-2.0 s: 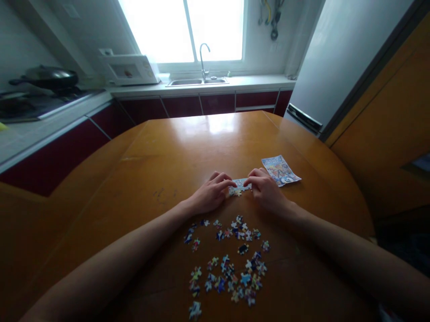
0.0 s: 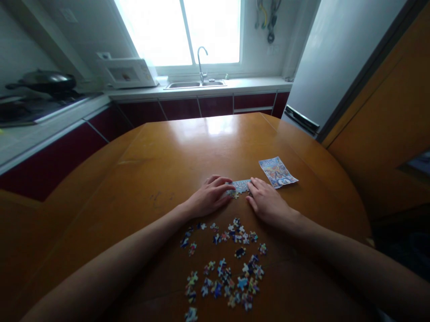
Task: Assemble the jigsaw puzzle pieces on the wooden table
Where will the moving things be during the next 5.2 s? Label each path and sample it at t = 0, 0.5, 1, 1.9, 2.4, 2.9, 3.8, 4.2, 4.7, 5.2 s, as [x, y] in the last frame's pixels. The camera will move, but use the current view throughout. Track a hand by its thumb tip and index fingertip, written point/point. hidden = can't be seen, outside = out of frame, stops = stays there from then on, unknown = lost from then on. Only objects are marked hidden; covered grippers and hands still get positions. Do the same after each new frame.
pinkish jigsaw piece: [193, 248] [193, 248] [193, 248] [193, 248] [193, 248] [193, 248] hidden hidden [248, 185] [248, 184]
left hand: [231, 198]/[236, 191] [231, 199]/[236, 190] [231, 198]/[236, 193] [227, 197]/[235, 196] [228, 197]/[235, 196] [227, 193]/[234, 192] [225, 189]/[229, 192] [225, 189]/[229, 192] [225, 190]/[230, 192] [227, 198]/[236, 198]
right hand: [248, 196]/[247, 184] [257, 195]/[246, 183] [255, 189]/[247, 184] [252, 186]/[246, 185] [242, 203]/[240, 207] [240, 198]/[237, 202] [192, 255]/[195, 245] [197, 256]/[193, 250] [244, 184]/[246, 185] [246, 185]/[247, 183]

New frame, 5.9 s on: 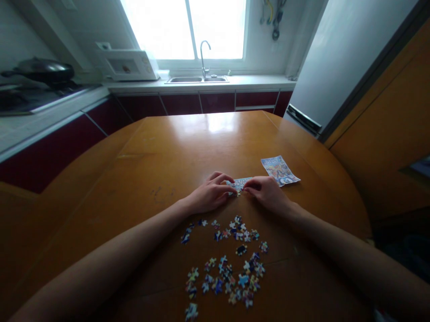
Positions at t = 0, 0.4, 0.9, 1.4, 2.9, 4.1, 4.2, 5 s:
right hand: [246, 188]/[243, 190] [244, 191]/[243, 195] [246, 191]/[245, 195] [247, 192]/[244, 195] [252, 190]/[245, 196] [272, 177]/[262, 179] [272, 177]/[262, 179] [253, 193]/[243, 195]

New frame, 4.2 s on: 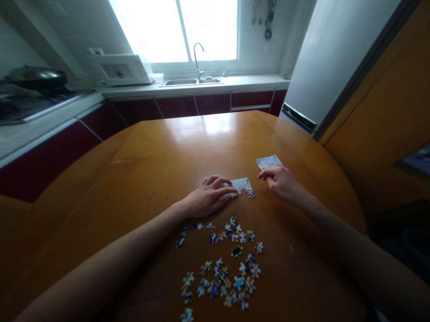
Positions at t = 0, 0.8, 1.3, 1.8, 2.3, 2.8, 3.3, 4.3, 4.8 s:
right hand: [266, 177]/[257, 180] [248, 194]/[238, 196] [266, 173]/[257, 174] [256, 187]/[251, 181] [257, 186]/[247, 183] [248, 195]/[238, 196] stops

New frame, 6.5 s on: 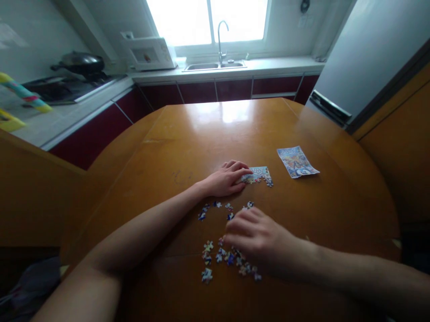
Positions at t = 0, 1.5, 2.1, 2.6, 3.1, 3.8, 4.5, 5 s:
pale yellowish jigsaw piece: [243, 270] [243, 270] [242, 264] [240, 244] [261, 195] [263, 199] stops
right hand: [236, 248]/[229, 248] [251, 215]/[249, 218] [245, 273]/[242, 275] [246, 254]/[249, 258] [265, 193]/[258, 198] [271, 188]/[265, 191] stops

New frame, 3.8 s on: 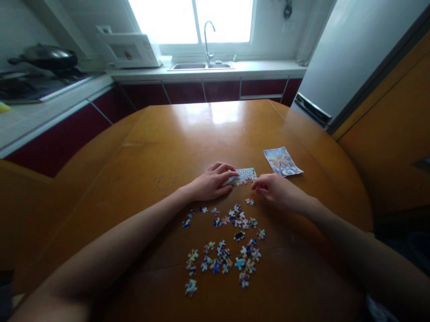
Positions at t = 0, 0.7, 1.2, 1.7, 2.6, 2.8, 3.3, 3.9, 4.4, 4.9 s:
right hand: [258, 191]/[252, 193] [258, 192]/[251, 194] [257, 194]/[251, 196] [259, 200]/[260, 201] [255, 204]/[254, 204] [256, 203]/[254, 203] [255, 195]/[254, 201] stops

